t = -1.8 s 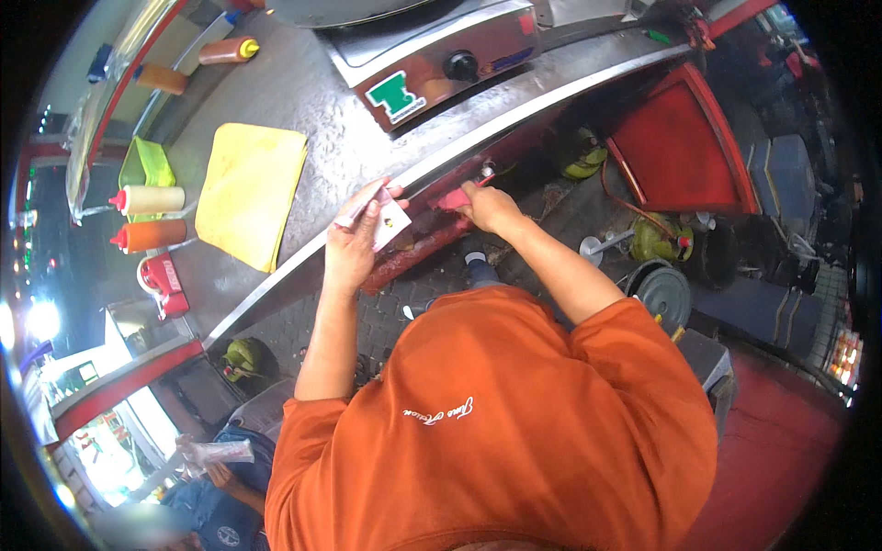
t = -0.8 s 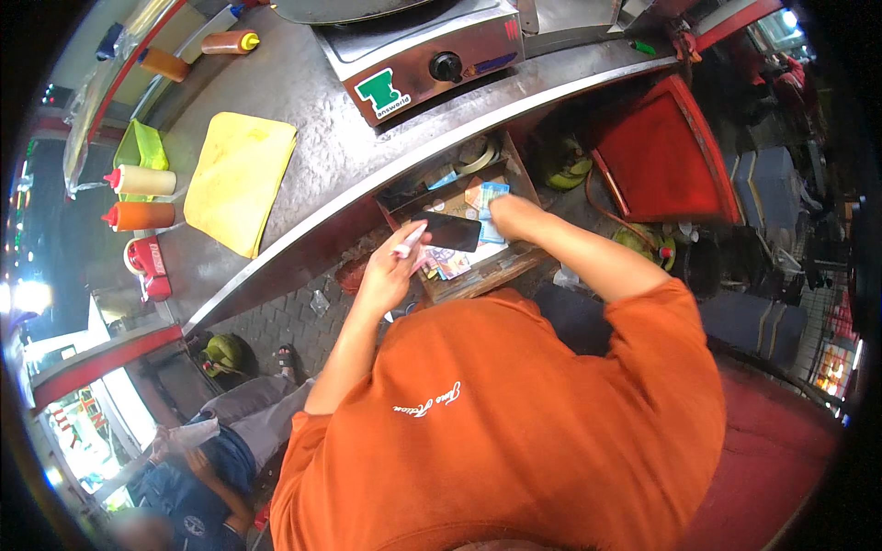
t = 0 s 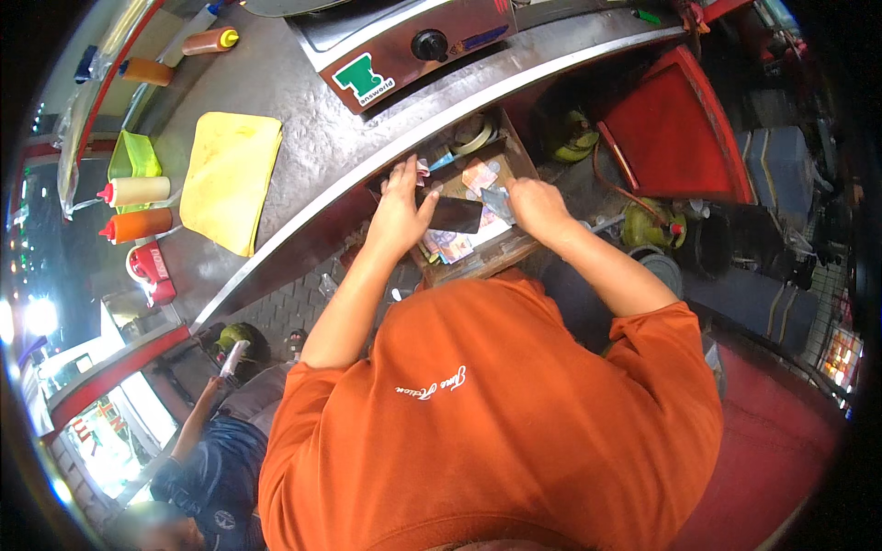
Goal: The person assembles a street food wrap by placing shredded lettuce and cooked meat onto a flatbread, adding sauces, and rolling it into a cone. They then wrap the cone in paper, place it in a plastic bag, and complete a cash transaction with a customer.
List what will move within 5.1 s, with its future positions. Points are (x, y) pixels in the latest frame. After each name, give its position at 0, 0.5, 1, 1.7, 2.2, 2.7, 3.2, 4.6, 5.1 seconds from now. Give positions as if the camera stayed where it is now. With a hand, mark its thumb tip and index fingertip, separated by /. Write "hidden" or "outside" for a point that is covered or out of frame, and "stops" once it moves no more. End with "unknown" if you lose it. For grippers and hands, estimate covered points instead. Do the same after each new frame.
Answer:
bunch of blue, purple and yellow banknotes: (498, 204) (399, 191) (360, 238) (393, 219) (379, 214) (449, 187) (446, 174) (444, 178) (463, 206)
black smartphone: (455, 215) (455, 215) (455, 215) (455, 215) (455, 215) (455, 215) (455, 215) (465, 191) (463, 181)
left hand: (431, 189)/(411, 166) (403, 184)/(416, 169) (360, 228)/(374, 212) (395, 203)/(378, 182) (375, 201)/(383, 178) (468, 205)/(446, 163) (448, 179)/(443, 163) (433, 193)/(446, 159) (463, 222)/(457, 187)
right hand: (512, 198)/(514, 194) (454, 238)/(450, 235) (487, 210)/(482, 206) (432, 241)/(437, 234) (437, 235)/(426, 232) (466, 201)/(466, 193) (470, 226)/(468, 210) (488, 217)/(487, 212) (471, 193)/(474, 196)

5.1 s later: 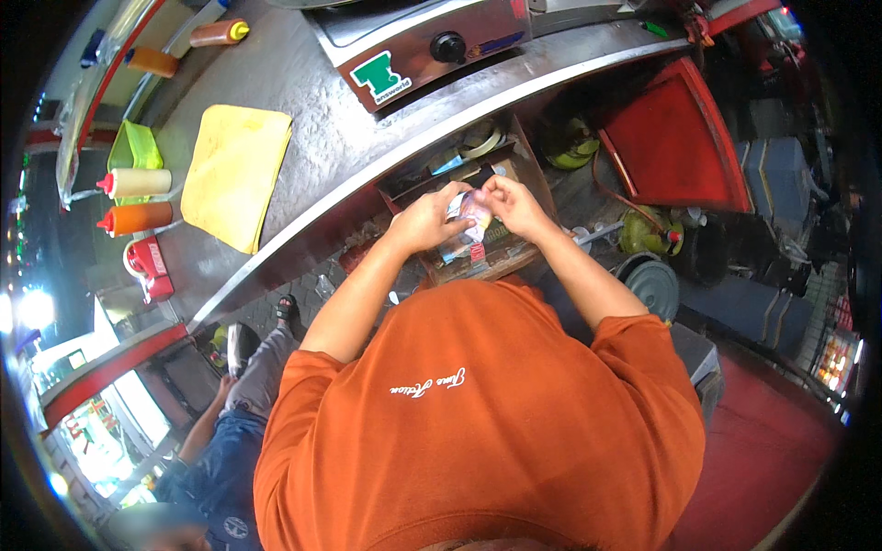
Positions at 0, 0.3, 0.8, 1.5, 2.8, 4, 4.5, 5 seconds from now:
bunch of blue, purple and yellow banknotes: (469, 209) (455, 196) (459, 195) (442, 186) (453, 210) (449, 206) (394, 227) (247, 373)
left hand: (470, 225)/(465, 190) (451, 205)/(449, 179) (469, 204)/(457, 170) (454, 185)/(446, 171) (457, 193)/(457, 181) (432, 192)/(441, 187) (351, 199)/(390, 172) (302, 344)/(309, 314)
right hand: (477, 197)/(480, 199) (489, 171)/(489, 165) (483, 205)/(480, 204) (475, 197)/(472, 184) (476, 193)/(476, 181) (470, 189)/(469, 179) (401, 206)/(397, 190) (241, 350)/(238, 347)

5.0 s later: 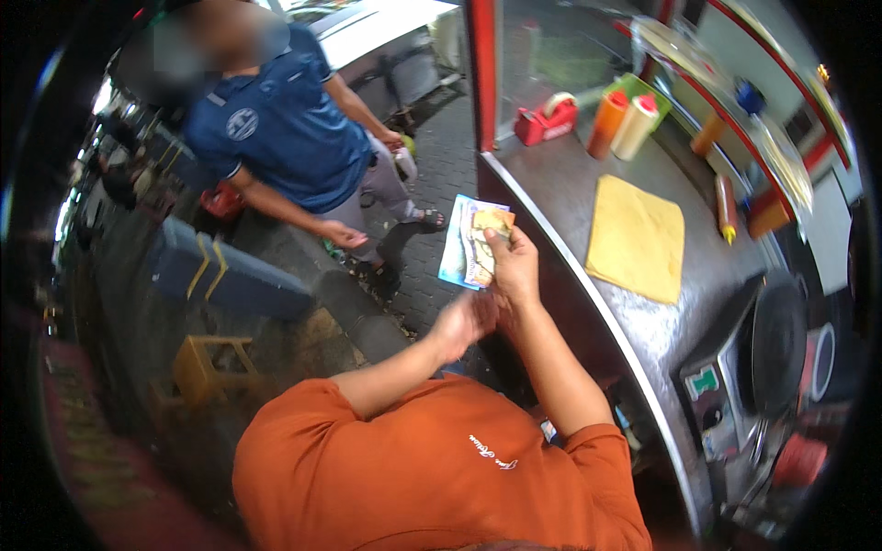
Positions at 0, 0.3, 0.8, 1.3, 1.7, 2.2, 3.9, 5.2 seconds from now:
bunch of blue, purple and yellow banknotes: (474, 242) (397, 240) (363, 222) hidden hidden hidden hidden hidden
black smartphone: hidden hidden hidden (574, 422) (583, 414) (632, 440) (632, 440) (598, 441)
pale gray banknote: hidden hidden hidden (571, 460) (571, 460) (589, 445) (579, 467) (579, 467)
left hand: (475, 291)/(499, 296) (491, 368)/(495, 366) (502, 391)/(522, 383) (553, 281)/(551, 286) (600, 194)/(593, 172) (589, 180)/(581, 170) (588, 187)/(583, 178) (591, 186)/(586, 179)
right hand: (487, 232)/(485, 225) (404, 221)/(406, 218) (414, 267)/(417, 248) (528, 460)/(549, 448) (542, 423)/(551, 408) (589, 428)/(586, 430) (549, 423)/(545, 411) (582, 445)/(595, 443)

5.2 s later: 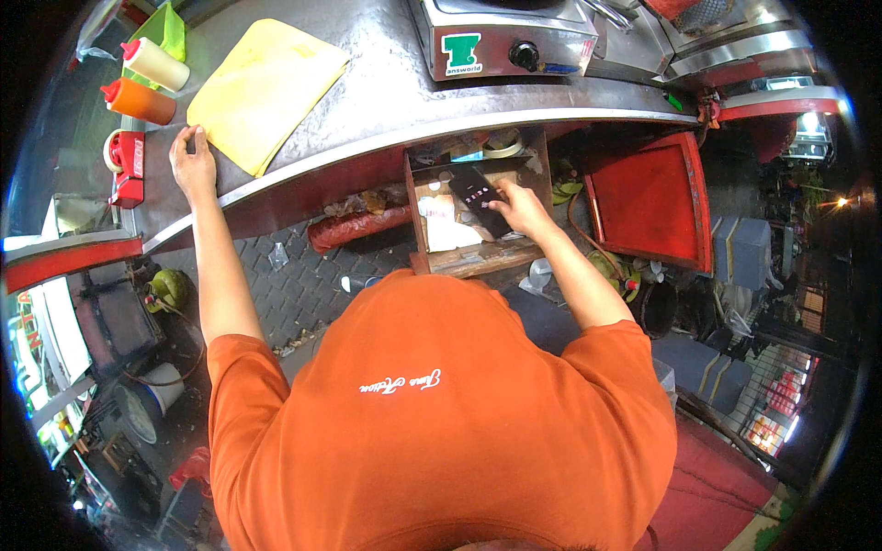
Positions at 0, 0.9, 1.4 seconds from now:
black smartphone: (482, 201) (441, 212) (441, 212)
left hand: (200, 128)/(195, 129) (203, 131)/(195, 130) (214, 112)/(183, 119)
right hand: (490, 205)/(496, 188) (492, 295)/(489, 293) (475, 272)/(481, 257)

